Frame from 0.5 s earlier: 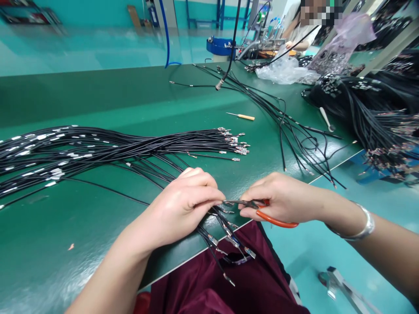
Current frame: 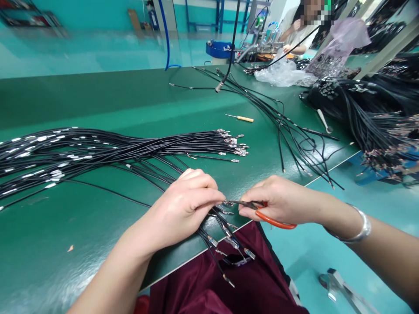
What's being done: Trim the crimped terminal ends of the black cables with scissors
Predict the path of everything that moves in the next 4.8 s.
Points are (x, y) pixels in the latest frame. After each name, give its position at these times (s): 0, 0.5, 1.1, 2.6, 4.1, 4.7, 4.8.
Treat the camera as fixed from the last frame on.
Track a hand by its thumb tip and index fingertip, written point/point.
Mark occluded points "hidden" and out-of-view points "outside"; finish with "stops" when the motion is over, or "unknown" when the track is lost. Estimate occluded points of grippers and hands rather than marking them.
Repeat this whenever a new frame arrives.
orange-handled scissors: (261, 211) (261, 211) (260, 208) (221, 147) (203, 146) stops
black cable with metal terminal: (221, 202) (221, 203) (221, 200) (197, 161) (190, 161) stops
left hand: (217, 198)/(227, 204) (218, 197)/(228, 203) (220, 196)/(227, 203) (201, 166)/(200, 160) (190, 164)/(191, 165) (191, 162)/(192, 161) (190, 163)/(191, 161)
right hand: (243, 212)/(260, 217) (244, 212)/(256, 217) (244, 205)/(252, 209) (196, 148)/(199, 140) (187, 153)/(185, 148) (187, 150)/(183, 145) (187, 150)/(183, 144)

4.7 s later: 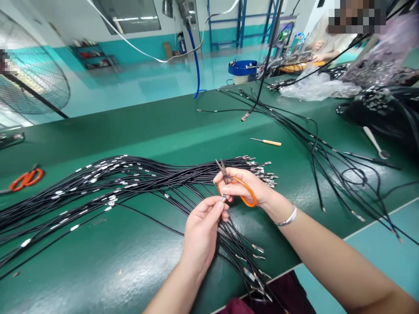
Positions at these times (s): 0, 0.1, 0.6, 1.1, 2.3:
orange-handled scissors: (234, 184) (234, 183) (234, 183) (273, 219) (293, 220)
black cable with metal terminal: (223, 200) (223, 199) (222, 198) (242, 215) (261, 216)
left hand: (224, 203)/(225, 200) (223, 203)/(224, 200) (224, 202)/(223, 199) (239, 222)/(247, 214) (260, 221)/(266, 216)
right hand: (221, 191)/(216, 182) (221, 191)/(216, 182) (220, 191)/(217, 183) (257, 221)/(246, 214) (270, 213)/(271, 201)

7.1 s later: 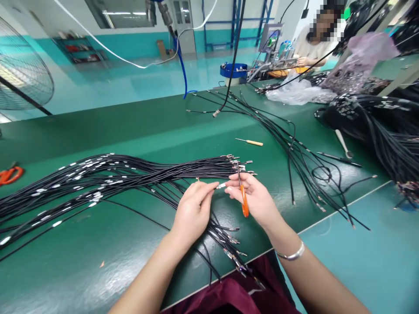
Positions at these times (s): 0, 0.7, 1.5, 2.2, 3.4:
orange-handled scissors: (243, 194) (222, 189) (229, 192) (232, 195) (244, 192)
black cable with metal terminal: (219, 187) (205, 192) (209, 192) (212, 189) (196, 183)
left hand: (212, 191)/(220, 185) (205, 196)/(209, 193) (205, 196)/(206, 192) (208, 194)/(212, 193) (196, 189)/(198, 187)
right hand: (227, 190)/(232, 179) (210, 188)/(212, 178) (214, 191)/(217, 183) (223, 186)/(224, 176) (198, 187)/(198, 185)

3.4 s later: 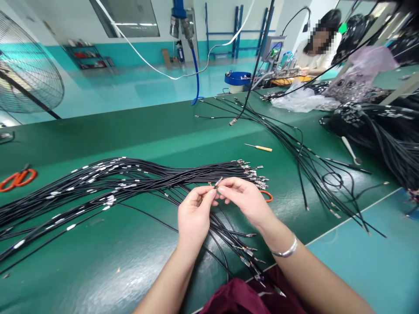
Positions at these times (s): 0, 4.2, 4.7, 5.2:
short thin white wire: hidden (302, 236) (299, 229) (400, 254)
right hand: (218, 190)/(217, 188) (301, 249)/(302, 249) (303, 234)/(301, 235) (403, 254)/(394, 248)

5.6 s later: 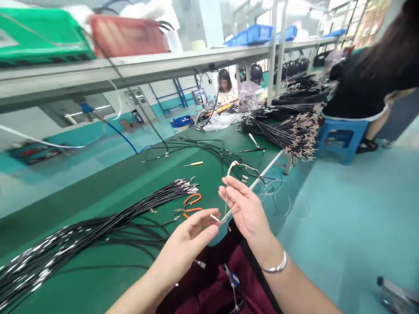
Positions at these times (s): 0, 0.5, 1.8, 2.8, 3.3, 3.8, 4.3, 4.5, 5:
short thin white wire: (227, 192) (145, 240) (143, 228) (183, 223) (179, 230) (175, 238) (173, 245) (168, 249) (173, 237)
left hand: (220, 223)/(220, 213) (122, 251)/(127, 252) (140, 229)/(142, 231) (139, 226)/(149, 225) (131, 258)/(136, 254) (115, 275)/(119, 279) (105, 277)/(117, 273) (107, 280)/(117, 282) outside
right hand: (231, 189)/(232, 180) (167, 239)/(166, 230) (147, 238)/(149, 228) (183, 225)/(184, 218) (176, 231)/(180, 225) (172, 238)/(177, 236) (172, 248)/(175, 246) (168, 252)/(170, 253) (171, 240)/(175, 239)

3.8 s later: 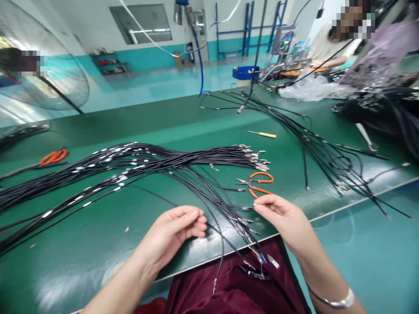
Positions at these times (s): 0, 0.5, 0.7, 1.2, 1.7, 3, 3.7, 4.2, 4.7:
short thin white wire: (255, 208) (246, 211) (244, 214) (248, 203) (253, 199) (270, 205) (265, 240) (289, 254) (263, 218)
left hand: (200, 214)/(201, 217) (190, 209)/(199, 210) (190, 212)/(195, 217) (179, 273)/(176, 276) unknown
right hand: (253, 207)/(253, 205) (249, 215)/(245, 212) (246, 218)/(245, 218) (248, 206)/(247, 205) (252, 200)/(254, 201) (268, 205)/(269, 210) (258, 214)/(259, 212) (288, 233)/(288, 230) (263, 217)/(265, 220)

